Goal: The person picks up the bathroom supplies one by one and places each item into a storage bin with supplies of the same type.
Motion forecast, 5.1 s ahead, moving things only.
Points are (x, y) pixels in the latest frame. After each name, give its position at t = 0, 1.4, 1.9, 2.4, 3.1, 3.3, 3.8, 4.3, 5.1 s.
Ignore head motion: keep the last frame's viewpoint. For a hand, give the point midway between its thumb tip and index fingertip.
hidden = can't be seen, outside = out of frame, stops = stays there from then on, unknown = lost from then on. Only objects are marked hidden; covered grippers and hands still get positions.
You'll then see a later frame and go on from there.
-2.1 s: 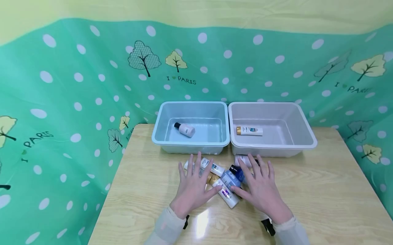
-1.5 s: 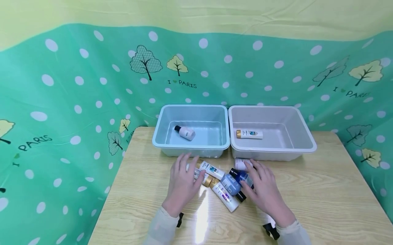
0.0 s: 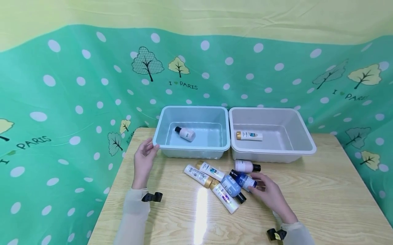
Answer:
dark blue bottle with black cap: (244, 180) (247, 179) (246, 172) (240, 157) (221, 130) (216, 123) (199, 108) (193, 113) (188, 143)
right hand: (248, 182) (255, 180) (257, 173) (251, 156) (232, 130) (227, 122) (208, 105) (198, 108) (194, 117)

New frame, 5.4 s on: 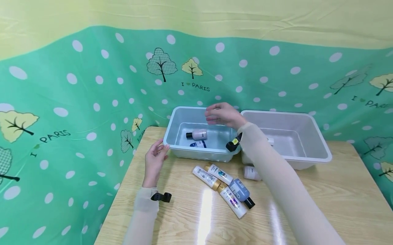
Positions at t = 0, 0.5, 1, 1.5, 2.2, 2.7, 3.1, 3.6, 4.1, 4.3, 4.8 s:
right hand: (204, 111) (221, 122) (241, 156) (249, 180) (245, 191) (241, 192) (241, 191) (243, 189) (246, 187) (245, 187) (246, 183)

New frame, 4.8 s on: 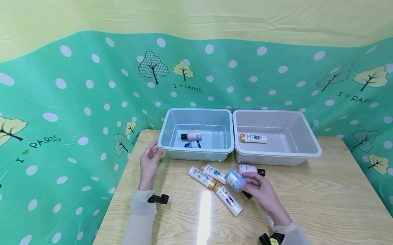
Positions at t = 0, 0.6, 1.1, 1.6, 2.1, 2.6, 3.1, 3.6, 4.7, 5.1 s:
light blue bottle with black cap: (237, 182) (237, 169) (234, 146) (217, 119) (200, 112) (201, 127) (207, 141) stops
right hand: (240, 181) (240, 168) (237, 144) (218, 116) (200, 109) (199, 124) (199, 113) (207, 111) (256, 153) (265, 164)

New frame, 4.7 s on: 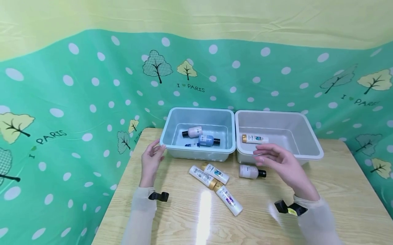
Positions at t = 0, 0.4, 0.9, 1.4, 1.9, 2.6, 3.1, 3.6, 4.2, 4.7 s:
pale pink bottle with black cap: (252, 172) (252, 172) (252, 172) (252, 172) (251, 171) (249, 173) (248, 174) (246, 175) (245, 171) (237, 154)
right hand: (257, 154) (266, 165) (268, 168) (265, 170) (262, 171) (258, 174) (258, 176) (256, 177) (255, 171) (248, 152)

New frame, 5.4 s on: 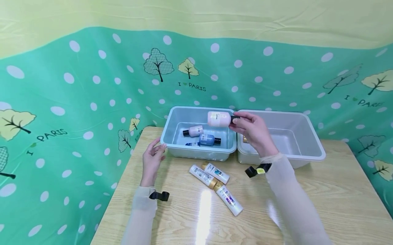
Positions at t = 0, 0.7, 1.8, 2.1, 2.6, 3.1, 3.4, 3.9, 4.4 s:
pale pink bottle with black cap: (222, 120) (201, 107) (196, 130) (188, 140) stops
left hand: (159, 141) (159, 141) (159, 141) (159, 141) (159, 141) (159, 141) (159, 141) (159, 142) (164, 149)
right hand: (232, 117) (209, 104) (206, 119) (205, 115) (214, 115) (231, 129) (240, 137) (254, 147) (266, 152)

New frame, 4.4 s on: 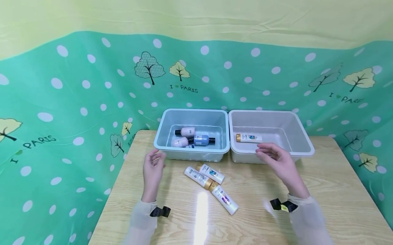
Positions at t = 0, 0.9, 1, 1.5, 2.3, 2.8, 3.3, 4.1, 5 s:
left hand: (158, 152) (183, 164) (185, 165) (186, 166) (185, 169) (187, 168) (188, 169) (189, 173) (187, 174)
right hand: (258, 150) (281, 151) (285, 151) (305, 148) (315, 149) stops

